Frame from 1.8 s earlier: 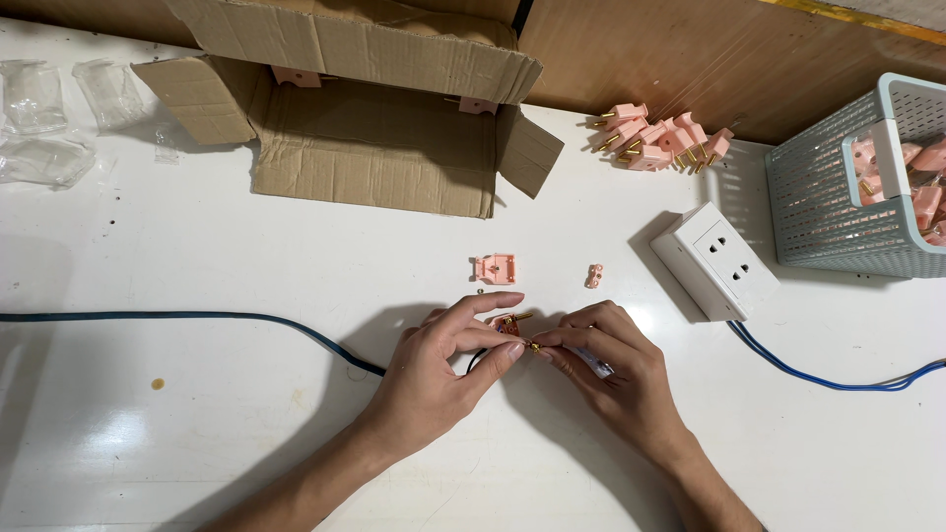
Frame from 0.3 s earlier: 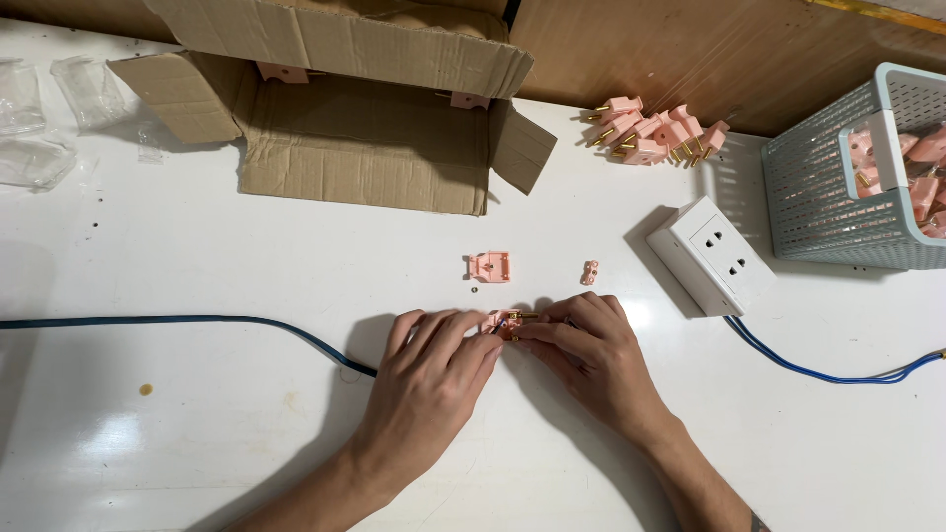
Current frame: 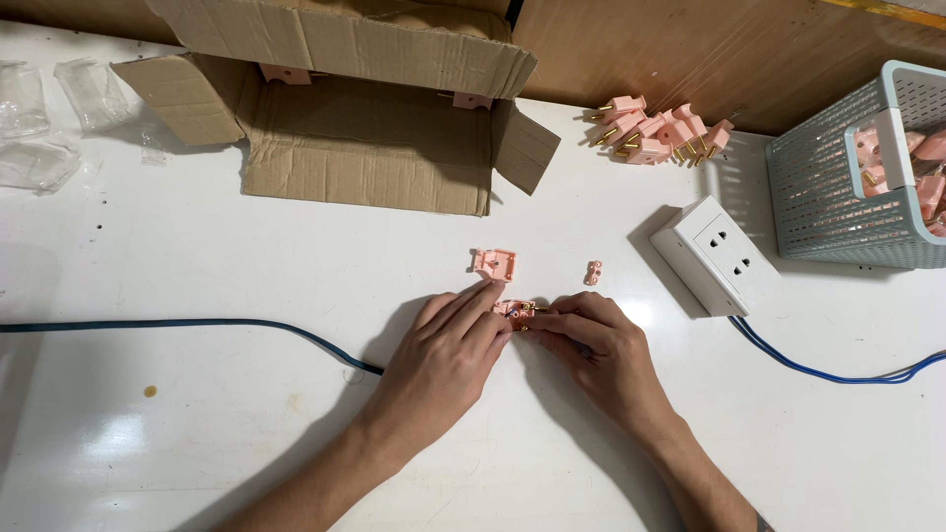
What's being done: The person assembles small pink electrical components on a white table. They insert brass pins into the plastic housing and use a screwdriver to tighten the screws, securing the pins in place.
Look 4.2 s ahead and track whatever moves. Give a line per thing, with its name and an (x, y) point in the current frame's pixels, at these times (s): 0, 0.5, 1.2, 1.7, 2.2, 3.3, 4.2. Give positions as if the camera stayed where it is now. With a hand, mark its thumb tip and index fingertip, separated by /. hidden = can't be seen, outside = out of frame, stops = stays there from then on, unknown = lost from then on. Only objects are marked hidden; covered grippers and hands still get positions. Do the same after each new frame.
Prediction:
brass plug pin: (525, 328) (527, 323) (528, 320) (518, 327) (517, 327) (534, 337) (546, 333)
dark teal power cable: (225, 322) (235, 321) (242, 320) (237, 315) (243, 316) (245, 318) (233, 320)
left hand: (508, 332)/(501, 331) (514, 326)/(515, 314) (509, 331)/(515, 319) (470, 335)/(501, 334) (510, 322)/(508, 318) (524, 337)/(514, 312) (530, 347)/(531, 324)
right hand: (535, 334)/(523, 319) (543, 330)/(530, 315) (543, 327)/(527, 314) (536, 338)/(517, 322) (539, 334)/(526, 323) (534, 345)/(540, 324) (553, 339)/(562, 335)

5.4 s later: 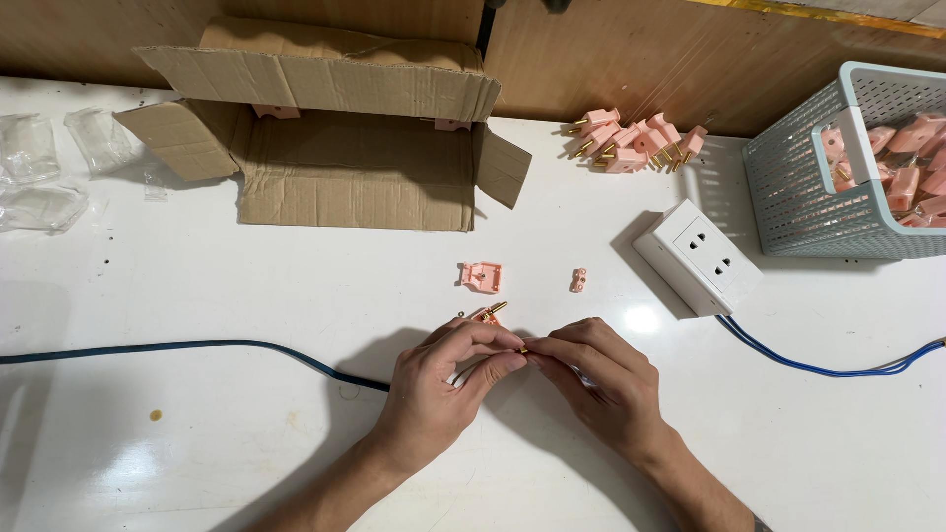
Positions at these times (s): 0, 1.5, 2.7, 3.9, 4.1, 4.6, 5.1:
brass plug pin: (523, 350) (531, 344) (528, 355) (515, 352) (512, 345) (502, 335) (505, 325)
left hand: (516, 361)/(517, 347) (490, 365)/(497, 283) (497, 346)/(485, 354) (495, 345)/(486, 340) (494, 342)/(483, 335) (488, 336)/(480, 319) (500, 333)/(502, 306)
right hand: (535, 355)/(533, 343) (541, 347)/(529, 345) (537, 356)/(527, 360) (527, 354)/(515, 357) (527, 346)/(516, 350) (517, 340)/(506, 329) (521, 330)/(509, 315)

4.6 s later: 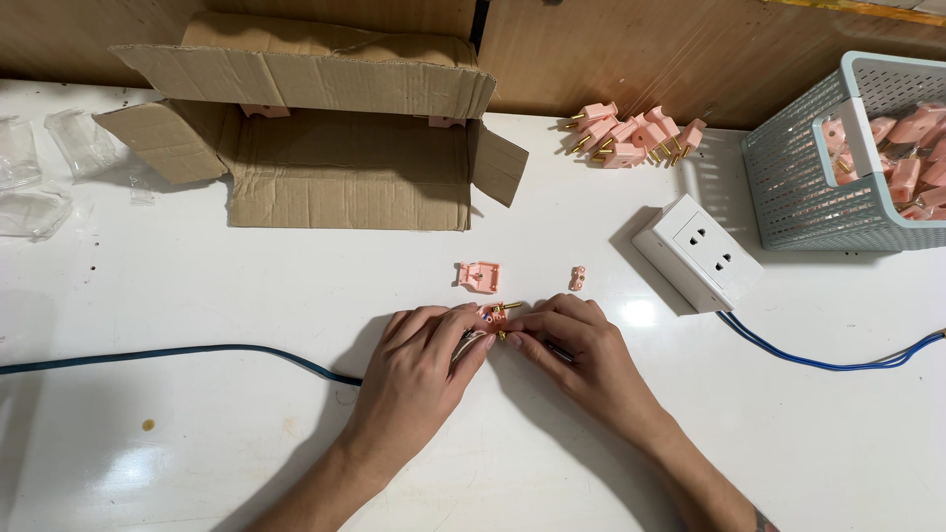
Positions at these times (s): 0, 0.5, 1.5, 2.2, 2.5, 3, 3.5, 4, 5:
brass plug pin: (501, 335) (504, 325) (513, 340) (521, 354) (522, 360) (525, 370) (524, 374) (512, 345) (483, 306)
pink plug housing with pin: (492, 316) (501, 310) (492, 322) (496, 332) (495, 337) (497, 339) (499, 341) (490, 339) (471, 335)
clear-handled screwdriver: (559, 352) (559, 352) (559, 352) (559, 352) (559, 352) (559, 352) (559, 352) (559, 352) (584, 376)
dark teal power cable: (222, 347) (223, 346) (231, 341) (232, 345) (229, 348) (231, 349) (230, 353) (226, 355) (178, 363)
left hand: (488, 338)/(480, 320) (500, 334)/(501, 307) (496, 330)/(503, 327) (507, 360)/(516, 335) (507, 366)/(514, 350) (509, 369)/(516, 366) (510, 374)/(520, 364) (495, 349)/(506, 340) (459, 321)/(470, 307)
right hand: (517, 341)/(506, 329) (520, 330)/(508, 315) (529, 342)/(514, 328) (537, 355)/(535, 341) (536, 357)/(534, 348) (538, 369)/(538, 355) (538, 367)/(539, 363) (545, 368)/(554, 319) (620, 412)/(637, 397)

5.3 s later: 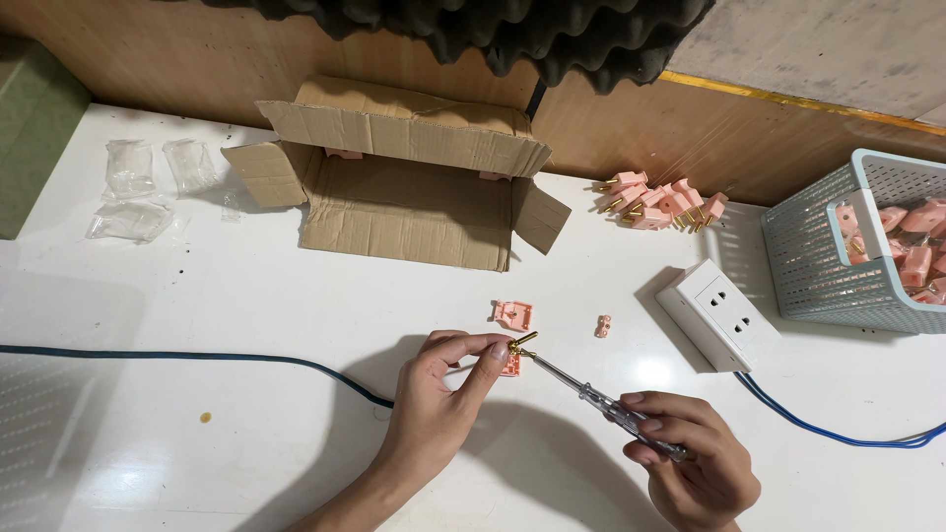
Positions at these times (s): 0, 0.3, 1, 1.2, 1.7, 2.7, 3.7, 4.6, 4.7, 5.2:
clear-handled screwdriver: (606, 405) (605, 406) (595, 403) (599, 399) (597, 390) (582, 375) (583, 381) stops
left hand: (500, 352)/(513, 351) (500, 352)/(511, 351) (500, 356)/(506, 348) (499, 354)/(507, 346) (494, 352)/(502, 341) stops
right hand: (632, 442)/(651, 429) (630, 439)/(643, 432) (625, 435)/(636, 430) (627, 434)/(645, 417) (624, 417)/(649, 408) (597, 388)/(590, 371) (585, 390)/(591, 373) (577, 393)/(588, 382) (585, 394)/(587, 378) (575, 396)/(585, 381)

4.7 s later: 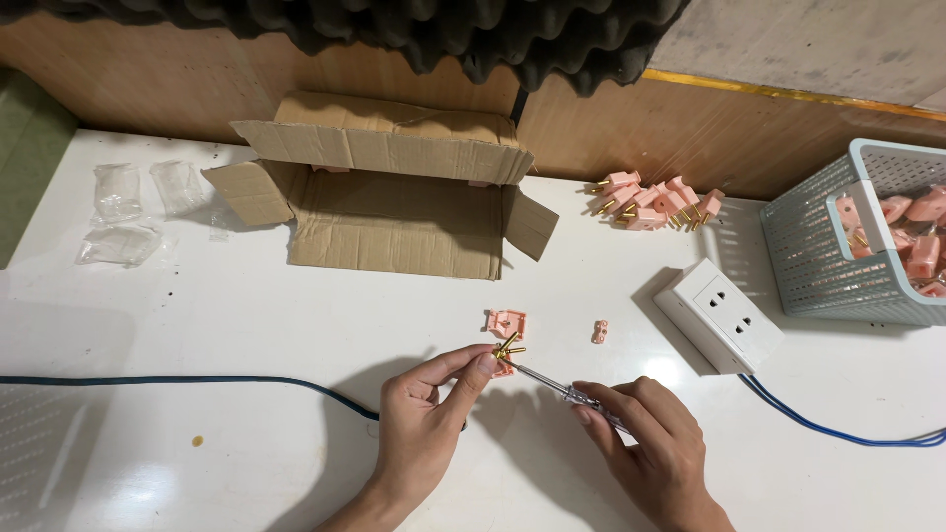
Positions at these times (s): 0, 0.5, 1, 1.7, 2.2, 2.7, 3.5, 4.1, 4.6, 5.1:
brass plug pin: (507, 346) (504, 345) (507, 348) (510, 351) (509, 353) (510, 357) (514, 358) (517, 362) (522, 370) (523, 367)
clear-handled screwdriver: (579, 398) (576, 397) (578, 400) (581, 402) (577, 406) (579, 409) (580, 407) (563, 410) (565, 411) (573, 420)
dark teal power cable: (244, 378) (246, 375) (255, 374) (256, 375) (255, 377) (263, 373) stops
left hand: (489, 365)/(498, 350) (489, 364)/(496, 349) (490, 370)/(496, 352) (494, 373)/(498, 351) (493, 373)/(497, 352) (497, 377)/(500, 356) (497, 379)/(501, 359) (500, 381)/(507, 361) (506, 391)/(513, 371) (506, 387)/(515, 371)
right hand: (582, 404)/(583, 387) (572, 405)/(582, 390) (577, 405)/(590, 397) (576, 409)/(585, 395) (566, 417)/(585, 405) (568, 418)/(592, 409) (568, 411)/(575, 395) (571, 417)/(551, 422) (568, 421)/(565, 420) (554, 424)/(578, 409)

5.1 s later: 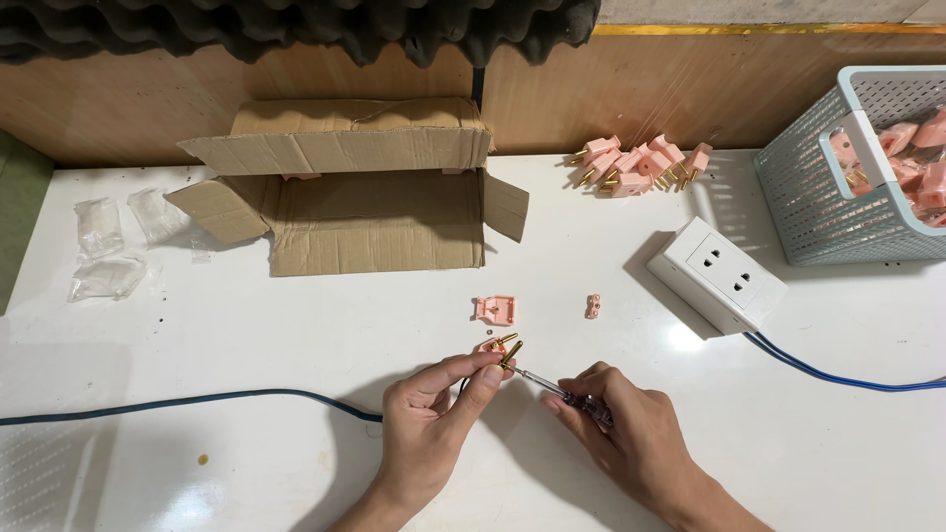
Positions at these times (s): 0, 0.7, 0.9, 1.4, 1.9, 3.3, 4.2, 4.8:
brass plug pin: (510, 353) (518, 366) (503, 357) (508, 342) (523, 380) (517, 347) (521, 358) (520, 361)
pink plug housing with pin: (492, 352) (492, 352) (492, 352) (492, 352) (492, 352) (510, 344) (510, 358) (516, 355)
clear-handled screwdriver: (573, 400) (549, 405) (592, 361) (571, 327) (544, 338) stops
dark teal power cable: (245, 392) (265, 377) (262, 372) (240, 395) (227, 398) (243, 395) (251, 390) (251, 388)
left hand: (494, 375)/(502, 359) (499, 382)/(507, 366) (485, 371)/(492, 353) (489, 356)/(500, 347) (513, 386)/(520, 362) (506, 362)/(506, 333) (472, 388)/(510, 369) (489, 386)/(509, 372)
right hand: (554, 406)/(576, 389) (566, 403)/(546, 419) (575, 394)/(581, 357) (572, 341)/(566, 313) (538, 378)/(530, 366) (542, 349)/(521, 342) (545, 365)/(526, 361) (549, 368)/(529, 362)

